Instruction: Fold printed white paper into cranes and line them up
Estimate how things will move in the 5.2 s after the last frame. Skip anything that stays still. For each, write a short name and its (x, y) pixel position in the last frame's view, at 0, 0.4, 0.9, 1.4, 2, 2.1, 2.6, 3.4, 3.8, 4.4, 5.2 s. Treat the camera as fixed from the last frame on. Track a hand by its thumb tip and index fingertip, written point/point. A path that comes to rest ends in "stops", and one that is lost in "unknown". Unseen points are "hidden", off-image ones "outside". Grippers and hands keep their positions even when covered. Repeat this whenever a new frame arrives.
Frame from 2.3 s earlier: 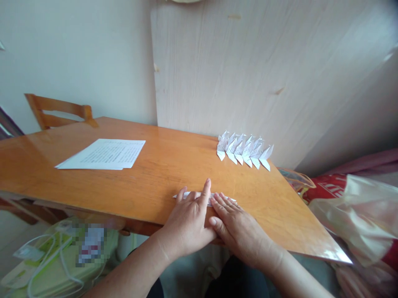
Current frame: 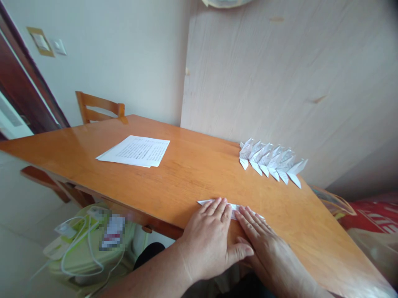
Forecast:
folded printed paper crane: (232, 210) (225, 210) (229, 210) (227, 235) (235, 252) (238, 267) outside outside outside outside outside
left hand: (251, 250)/(232, 206) (221, 238)/(214, 202) (214, 232)/(207, 192) (229, 274)/(229, 226) (230, 262)/(229, 258) (236, 272)/(236, 263) outside outside outside outside outside
right hand: (242, 242)/(237, 214) (241, 240)/(237, 213) (241, 240)/(235, 211) (234, 262)/(229, 235) (312, 291)/(313, 243) (294, 296)/(274, 252) outside outside outside outside outside

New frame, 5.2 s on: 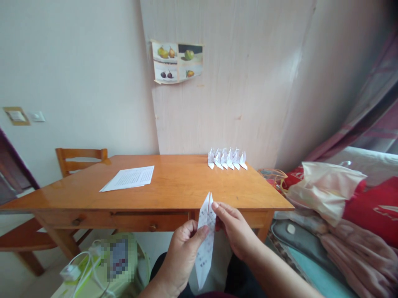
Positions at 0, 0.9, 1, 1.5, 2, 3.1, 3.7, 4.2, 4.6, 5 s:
folded printed paper crane: (206, 238) (204, 236) (203, 234) (202, 235) (202, 233) (194, 220) (185, 214) (193, 225) (196, 229) (198, 233)
left hand: (208, 227)/(210, 231) (208, 225)/(210, 229) (205, 223)/(206, 228) (201, 220)/(202, 225) (199, 219)/(198, 225) (195, 207)/(197, 208) (184, 201)/(186, 199) (193, 208)/(195, 210) (197, 210)/(199, 210) (200, 214)/(202, 213)
right hand: (215, 204)/(210, 217) (209, 213)/(213, 227) (210, 214)/(212, 229) (206, 225)/(212, 238) (204, 229)/(207, 240) (201, 225)/(202, 234) (192, 259)/(198, 265) (204, 223)/(206, 229) (204, 227)/(202, 217) (205, 230)/(197, 222)

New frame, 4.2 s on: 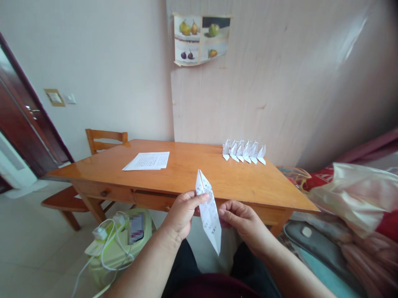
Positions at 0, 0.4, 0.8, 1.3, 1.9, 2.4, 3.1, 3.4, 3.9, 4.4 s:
folded printed paper crane: (209, 211) (211, 215) (213, 220) (214, 219) (216, 217) (217, 218) (216, 218) (218, 218) (219, 221) (220, 221)
left hand: (210, 195)/(211, 198) (214, 198)/(215, 198) (217, 202)/(217, 201) (219, 205)/(220, 202) (218, 202)/(221, 206) (216, 203)/(221, 213) (220, 211)/(223, 204) (219, 212)/(222, 209) (220, 215)/(223, 210) (222, 217)/(226, 211)
right hand: (220, 211)/(221, 217) (220, 214)/(218, 205) (221, 217)/(213, 209) (219, 216)/(216, 216) (218, 210)/(220, 213) (220, 210)/(223, 215) (221, 214)/(225, 211) (222, 213)/(225, 222) (223, 214)/(229, 225) (226, 206)/(226, 213)

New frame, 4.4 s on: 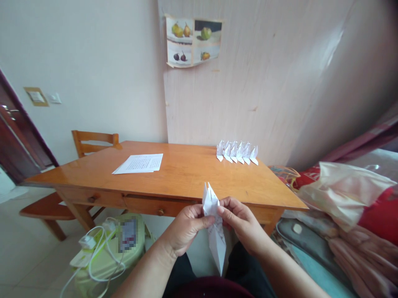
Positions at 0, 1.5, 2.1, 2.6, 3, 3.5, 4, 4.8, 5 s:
left hand: (217, 219)/(220, 213) (215, 213)/(217, 206) (208, 205)/(212, 214) (209, 202)/(208, 209) (207, 202)/(206, 212) (208, 201)/(205, 213) (206, 201)/(204, 211) (206, 204)/(202, 203) (207, 208)/(208, 209)
right hand: (220, 208)/(220, 215) (217, 213)/(220, 223) (218, 213)/(224, 224) (217, 210)/(219, 217) stops

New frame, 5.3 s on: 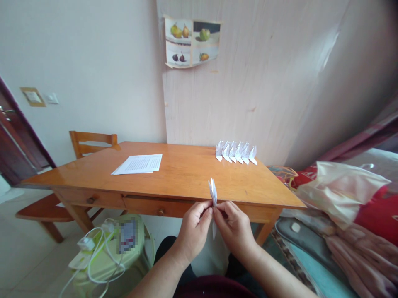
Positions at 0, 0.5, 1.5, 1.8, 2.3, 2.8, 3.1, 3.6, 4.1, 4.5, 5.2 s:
folded printed paper crane: (214, 207) (208, 214) (209, 228) (209, 210) (210, 205) (211, 204) (211, 203) (212, 203) (213, 205) (212, 206) (214, 215)
left hand: (213, 209)/(217, 204) (208, 206)/(209, 209) (210, 211)/(207, 216) (210, 211)/(208, 216) (210, 215)/(210, 216) (215, 220)/(216, 213) (215, 217)/(216, 211) (216, 216)/(216, 210) (217, 218)/(216, 218) (216, 219)/(215, 219) (220, 234)/(217, 232)
right hand: (216, 211)/(215, 215) (215, 217)/(209, 213) (218, 227)/(207, 218) (216, 225)/(209, 221) (213, 217)/(215, 220) (214, 217)/(216, 221) (214, 216)/(216, 221) (215, 218)/(213, 223) (216, 220)/(218, 232) (218, 220)/(221, 233) (220, 220)/(221, 224)

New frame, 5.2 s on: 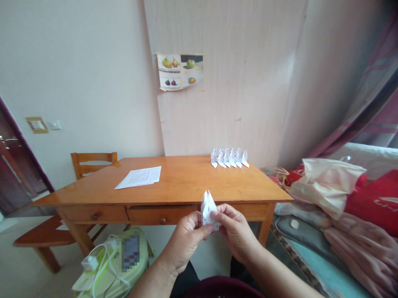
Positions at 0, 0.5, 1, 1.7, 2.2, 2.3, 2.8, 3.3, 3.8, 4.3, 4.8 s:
folded printed paper crane: (209, 210) (210, 212) (214, 210) (215, 211) (217, 222) (216, 221) (200, 204) (205, 208) (203, 223) (208, 237) (211, 241)
left hand: (215, 225)/(213, 224) (215, 227)/(214, 226) (218, 226)/(217, 227) (218, 227)/(219, 228) (219, 232)/(216, 239) (219, 232)/(215, 239) (204, 216)/(204, 218) (201, 219)/(198, 213) (202, 217)/(203, 220) (204, 217)/(204, 223) (207, 219)/(206, 226)
right hand: (214, 214)/(217, 218) (216, 210)/(217, 216) (208, 222)/(204, 216) (208, 218)/(207, 221) (217, 201)/(211, 204) (217, 199)/(211, 202) (207, 217)/(209, 228) (212, 214)/(216, 224) (215, 210)/(213, 218) (209, 220)/(210, 226) (211, 218)/(215, 228)

